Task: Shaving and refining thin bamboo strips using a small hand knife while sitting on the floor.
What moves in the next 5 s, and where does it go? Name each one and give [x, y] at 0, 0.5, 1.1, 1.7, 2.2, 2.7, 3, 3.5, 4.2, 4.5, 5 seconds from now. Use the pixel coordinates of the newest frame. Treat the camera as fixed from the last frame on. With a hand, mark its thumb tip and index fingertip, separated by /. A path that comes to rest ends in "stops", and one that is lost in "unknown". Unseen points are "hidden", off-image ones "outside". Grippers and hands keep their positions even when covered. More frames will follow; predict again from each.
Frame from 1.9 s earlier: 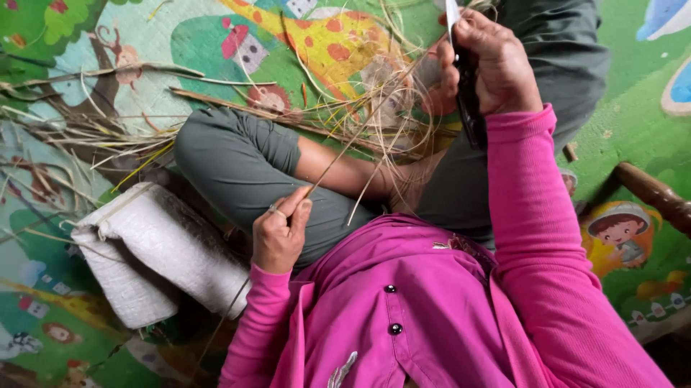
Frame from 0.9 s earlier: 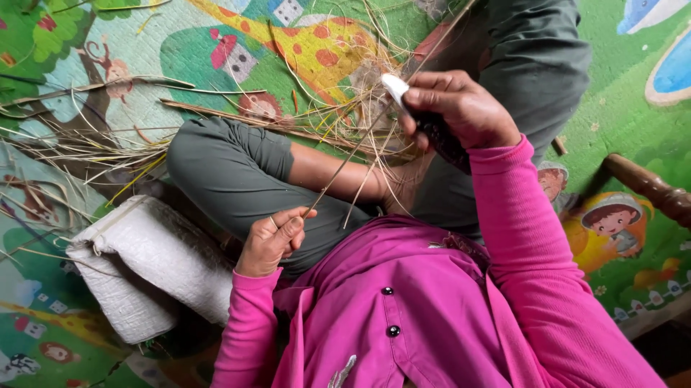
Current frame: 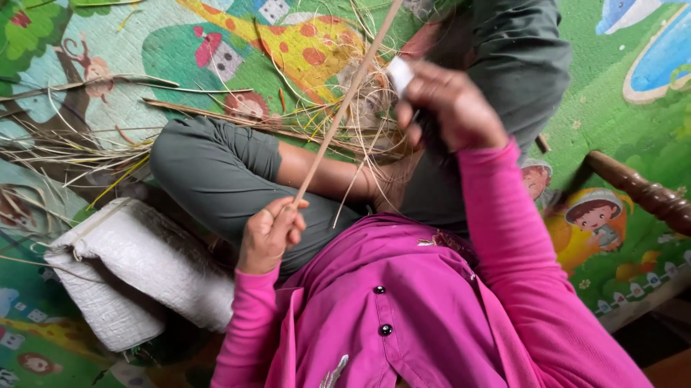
small black-handled knife: [425, 116] [398, 162] [431, 112] [474, 67] [385, 176] [411, 132] [422, 112] [453, 79] [381, 151] stops
long thin bamboo strip: [335, 127] [351, 152] [344, 162] [332, 158] [354, 139] [356, 152] [349, 160] [322, 158] [342, 81] stops
left hand: [292, 209]/[304, 204] [311, 207]/[320, 185] [292, 233]/[305, 211] [289, 238]/[296, 213] [311, 209]/[320, 187] [304, 229]/[312, 205] [296, 235]/[305, 212] [282, 241]/[291, 215] [331, 123]/[337, 105] stops
right hand: [411, 88]/[392, 69] [378, 140]/[358, 134] [414, 86]/[395, 82] [475, 27]/[459, 20] [361, 155]/[342, 152] [396, 111]/[387, 118] [412, 90]/[397, 93] [457, 32]/[443, 26] [355, 120]/[353, 126] stops

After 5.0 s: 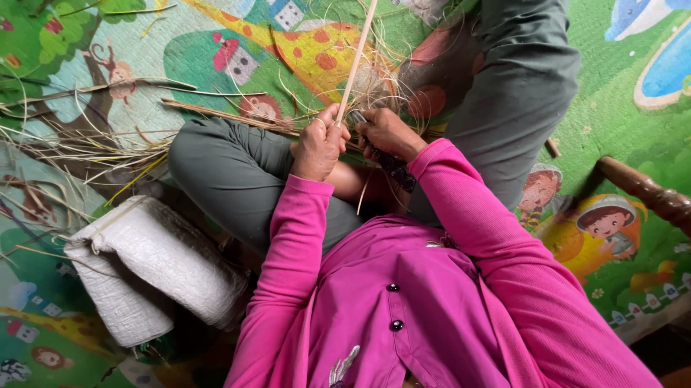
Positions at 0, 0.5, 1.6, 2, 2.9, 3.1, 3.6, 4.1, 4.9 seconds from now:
small black-handled knife: [383, 156] [385, 158] [413, 167] [404, 139] [396, 145] [400, 139] [407, 134] [424, 108] [445, 71]
long thin bamboo strip: [348, 88] [349, 87] [349, 83] [350, 83] [371, 107] [367, 124] [364, 135] [356, 150] [324, 158]
left hand: [337, 126]/[343, 108] [337, 127]/[343, 109] [339, 126]/[342, 110] [336, 123]/[341, 105] [347, 152]/[355, 134] [346, 165]/[354, 146] [335, 190]/[344, 170] [319, 222]/[328, 197] [291, 234]/[298, 211]
right hand: [361, 126]/[359, 135] [360, 127]/[360, 137] [385, 132]/[371, 121] [392, 102]/[381, 88] [377, 119]/[365, 119] [383, 114]/[373, 118] [386, 106]/[380, 114] [408, 82]/[396, 86] [434, 36]/[420, 37]

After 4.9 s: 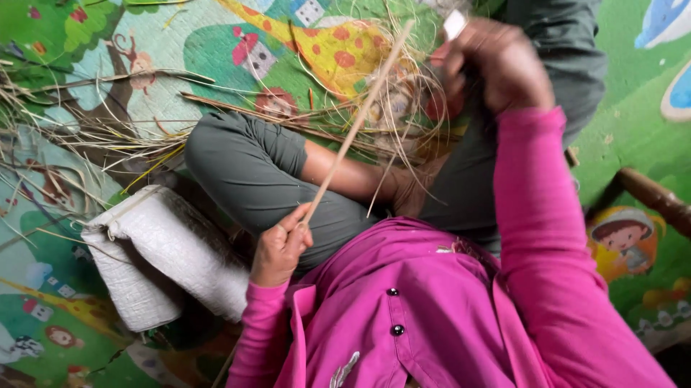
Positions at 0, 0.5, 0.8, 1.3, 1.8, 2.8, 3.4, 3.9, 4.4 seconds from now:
small black-handled knife: [471, 71] [409, 155] [429, 130] [464, 85] [407, 154] [453, 101] [429, 123] [413, 145] [470, 94]
long thin bamboo strip: [340, 155] [365, 142] [367, 147] [356, 156] [354, 141] [358, 149] [348, 143] [357, 145] [359, 150]
left hand: [303, 230]/[311, 208] [336, 188]/[342, 167] [332, 201]/[338, 180] [314, 219]/[318, 199] [324, 196]/[328, 173] [320, 207]/[321, 188] [318, 203]/[320, 182] [327, 194]/[333, 176] [320, 206]/[324, 187]
right hand: [461, 35]/[447, 35] [388, 123]/[382, 131] [411, 100]/[396, 96] [452, 44]/[437, 40] [390, 128]/[371, 117] [439, 62]/[431, 62] [414, 94]/[408, 98] [393, 117]/[377, 105] [459, 49]/[437, 48]

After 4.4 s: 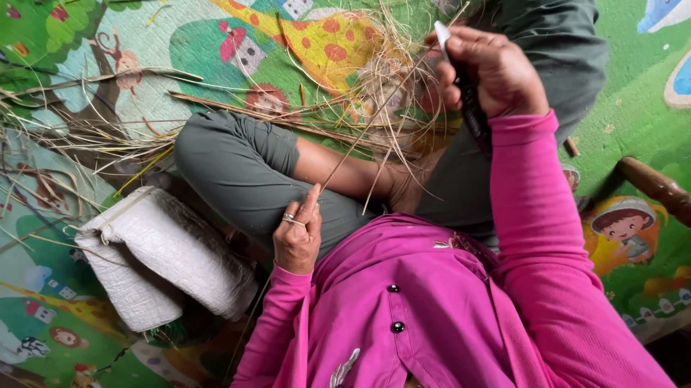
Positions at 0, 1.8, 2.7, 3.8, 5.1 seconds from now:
small black-handled knife: [464, 86] [520, 45] [467, 66] [445, 76] [417, 116]
long thin bamboo strip: [352, 148] [365, 126] [376, 130] [366, 138] [367, 134]
left hand: [313, 206]/[317, 186] [336, 184]/[340, 165] [350, 185]/[360, 187] [334, 206]/[341, 203] [342, 203]/[346, 178]
right hand: [452, 39]/[430, 38] outside/[485, 14] [450, 20]/[445, 18] [431, 39]/[414, 33] [395, 91]/[394, 104]

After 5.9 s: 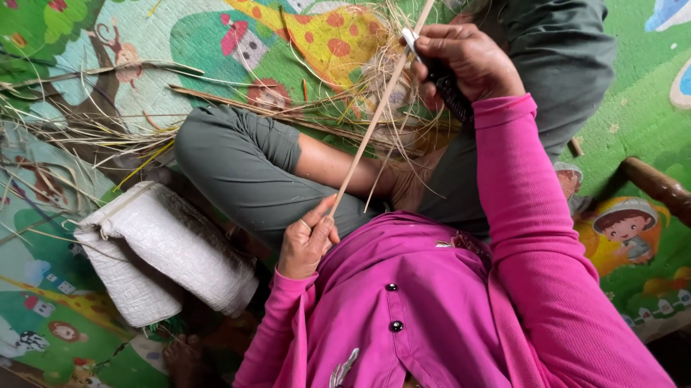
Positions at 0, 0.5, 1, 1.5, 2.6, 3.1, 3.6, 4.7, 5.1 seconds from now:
small black-handled knife: [438, 75] [433, 82] [412, 142] [424, 112] [437, 83] [429, 98] [469, 56] [423, 103] [421, 108]
left hand: [331, 224]/[336, 200] [325, 223]/[332, 199] [343, 191]/[347, 167] [337, 215]/[346, 189] [328, 232]/[333, 207] [335, 216]/[341, 195] [320, 229]/[326, 210] [336, 196]/[336, 175] [337, 206]/[340, 187]
right hand: [421, 41]/[410, 44] [414, 40]/[407, 50] [387, 120]/[383, 129] [402, 90]/[395, 99] [418, 48]/[403, 50] [412, 72]/[401, 79] [456, 4]/[447, 10] [402, 67]/[394, 70] [400, 76]/[386, 77]

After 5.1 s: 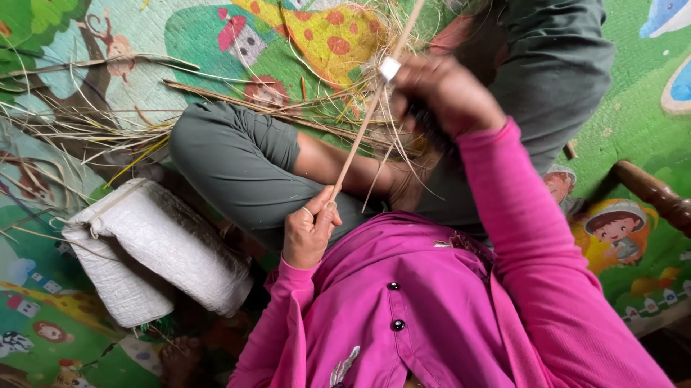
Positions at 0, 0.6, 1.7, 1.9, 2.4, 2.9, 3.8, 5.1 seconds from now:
small black-handled knife: [419, 110] [402, 129] [398, 147] [407, 126] [473, 50] [575, 34] [436, 126] [435, 123]
long thin bamboo strip: [358, 138] [359, 138] [373, 106] [373, 118] [361, 139] [282, 129] [381, 80] hidden
left hand: [332, 207]/[335, 188] [334, 205]/[339, 186] [357, 150]/[366, 145] [356, 159]/[366, 152] [324, 199]/[335, 187] [263, 189]/[272, 174] [359, 126]/[362, 108] outside
right hand: [398, 77]/[384, 78] [383, 101]/[375, 104] [378, 123]/[364, 117] [389, 99]/[377, 98] [468, 1]/[458, 7] outside [411, 89]/[410, 94] [414, 89]/[409, 87]

